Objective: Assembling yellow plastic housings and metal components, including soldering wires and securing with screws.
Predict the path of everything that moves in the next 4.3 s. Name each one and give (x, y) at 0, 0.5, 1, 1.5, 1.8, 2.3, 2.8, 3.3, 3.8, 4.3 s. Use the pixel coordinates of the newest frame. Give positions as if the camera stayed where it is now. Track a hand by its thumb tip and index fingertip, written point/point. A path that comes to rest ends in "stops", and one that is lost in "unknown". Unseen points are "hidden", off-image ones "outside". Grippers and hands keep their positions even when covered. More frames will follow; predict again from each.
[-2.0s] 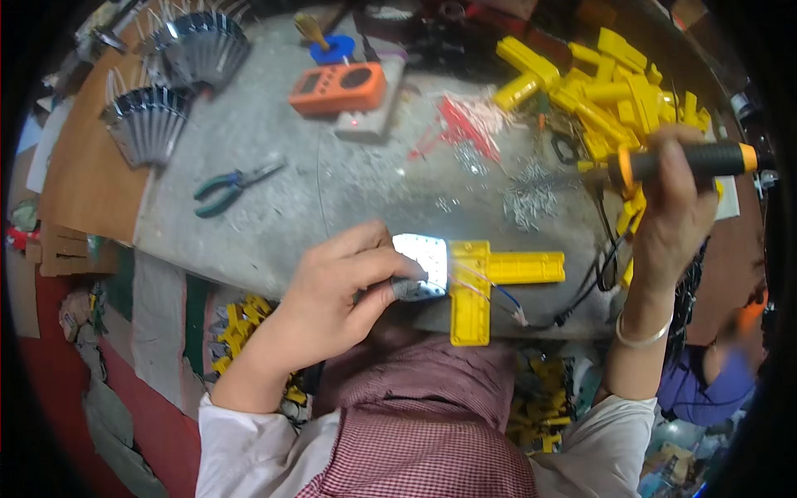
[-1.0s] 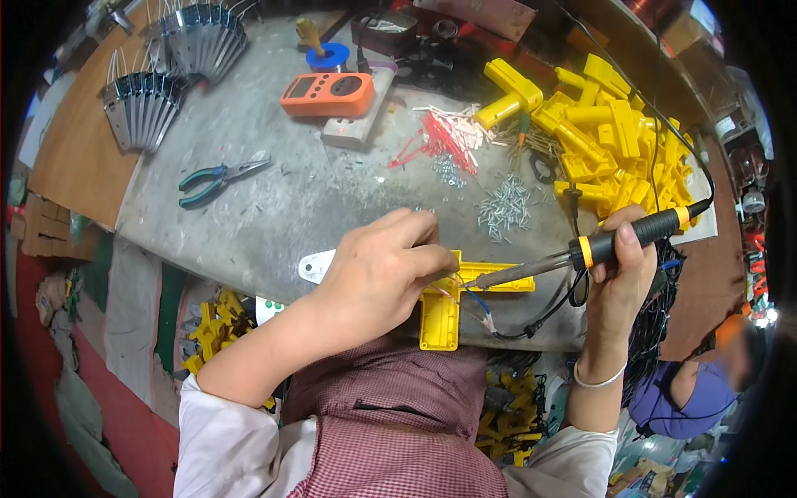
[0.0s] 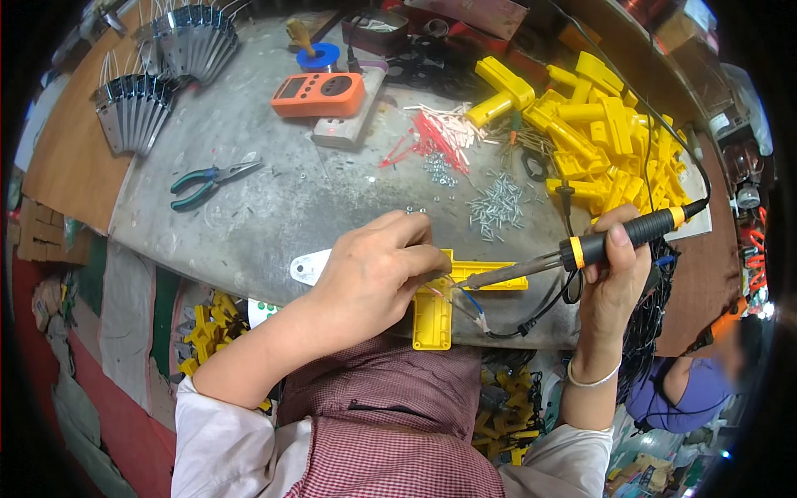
black and yellow soldering iron: (592, 248) (601, 263) (588, 255) (595, 259) (612, 219) (470, 42) (450, 52) stops
yellow housing half with metal heating plate: (433, 289) (433, 289) (433, 289) (433, 289) (433, 289) (437, 278) (430, 264) (419, 277) (419, 295) (426, 285)
black power cord: (540, 314) (540, 314) (540, 314) (540, 314) (540, 314) (540, 314) (549, 290) (541, 296) (559, 279) (551, 289)
left hand: (419, 277)/(439, 262) (400, 288)/(425, 272) (412, 289)/(432, 275) (340, 244)/(360, 229) (361, 263)/(372, 238) (425, 308)/(438, 292) (413, 294)/(432, 278) (397, 307)/(416, 293) (414, 285)/(434, 263) (414, 295)/(429, 277)
right hand: (617, 218)/(601, 226) (630, 235)/(612, 237) (613, 226)/(599, 229) (617, 230)/(603, 235) (636, 196)/(620, 199) (466, 69)/(477, 44) (465, 329)/(478, 314) (441, 306)/(454, 301) (468, 295)/(475, 297) (453, 293)/(457, 297)

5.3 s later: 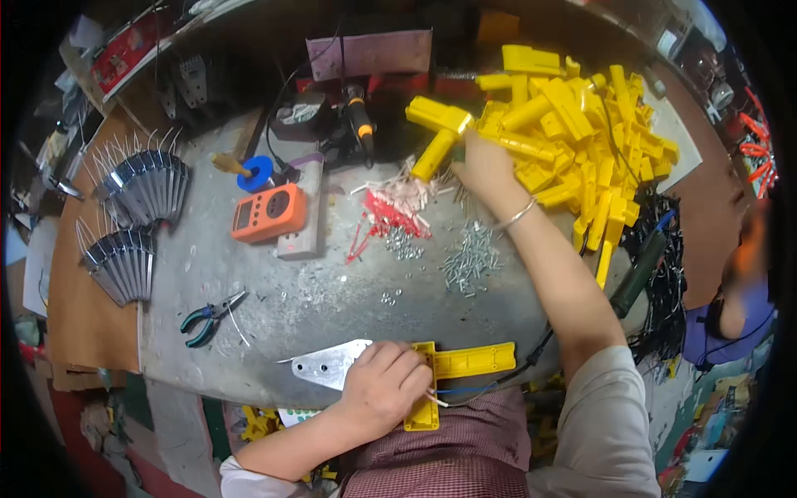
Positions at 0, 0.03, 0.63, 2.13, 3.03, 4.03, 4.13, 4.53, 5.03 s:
yellow housing half with metal heating plate: (425, 364) (426, 360) (420, 361) (402, 357) (406, 358) (398, 358) (397, 355) (402, 351) (402, 351)
black power cord: (536, 355) (536, 355) (536, 355) (536, 355) (534, 341) (520, 332) (507, 329) (506, 331) (530, 327)
green and orange screwdriver: (460, 152) (462, 153) (543, 326) hidden (467, 148) stops
left hand: (421, 387)/(421, 375) (421, 386)/(421, 374) (399, 377)/(397, 374) (461, 423)/(440, 344) (422, 408)/(426, 391) (413, 402)/(416, 376) (414, 401)/(425, 366) (408, 394)/(434, 360) (411, 393)/(432, 350)
right hand: (457, 163)/(468, 146) (460, 159)/(470, 142) (570, 293)/(523, 348) (521, 228)/(493, 224) (448, 372)/(429, 358) (526, 342)/(522, 326) (518, 336)/(513, 321) (514, 338)/(510, 325) (591, 261)/(611, 258)

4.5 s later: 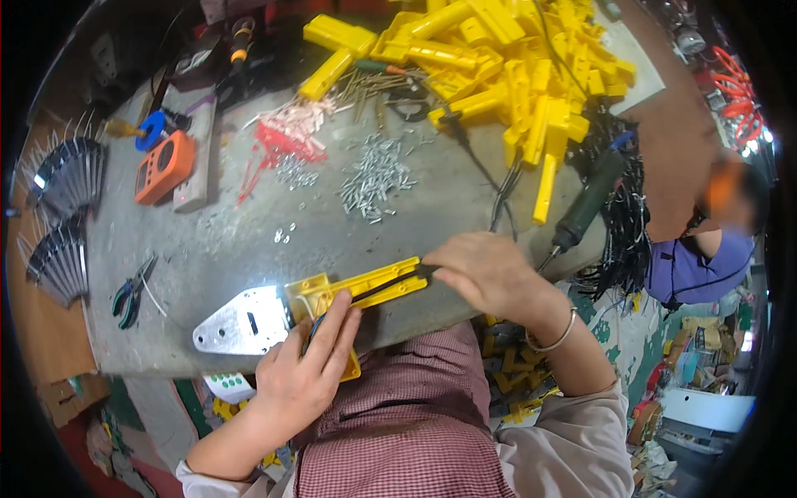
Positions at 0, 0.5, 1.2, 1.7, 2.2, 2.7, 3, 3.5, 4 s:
yellow housing half with metal heating plate: (309, 303) (310, 302) (307, 308) (313, 307) (315, 304) (320, 304) (309, 306) (290, 317) (278, 317)
black power cord: (433, 269) (461, 263) (446, 265) (453, 273) (429, 274) (432, 277) (465, 229) (465, 247) (465, 247)
yellow housing cover half: (554, 156) (560, 160) (540, 255) (469, 261) (502, 285) (479, 292) (402, 316) (322, 321) (318, 327)
left hand: (326, 351)/(345, 310) (330, 350)/(343, 298) (333, 353)/(349, 298) (343, 349)/(353, 301) (343, 350)/(356, 296) (354, 347)/(357, 304) (344, 361)/(342, 328) (370, 389)/(362, 345) (355, 388)/(337, 328)
right hand: (442, 277)/(435, 262) (537, 185)/(561, 182) (454, 271)/(453, 243) (459, 286)/(447, 270) (447, 269)/(438, 241) (420, 264)/(422, 265) (382, 297)/(387, 265) (373, 318)/(355, 282) (342, 280)/(361, 273)

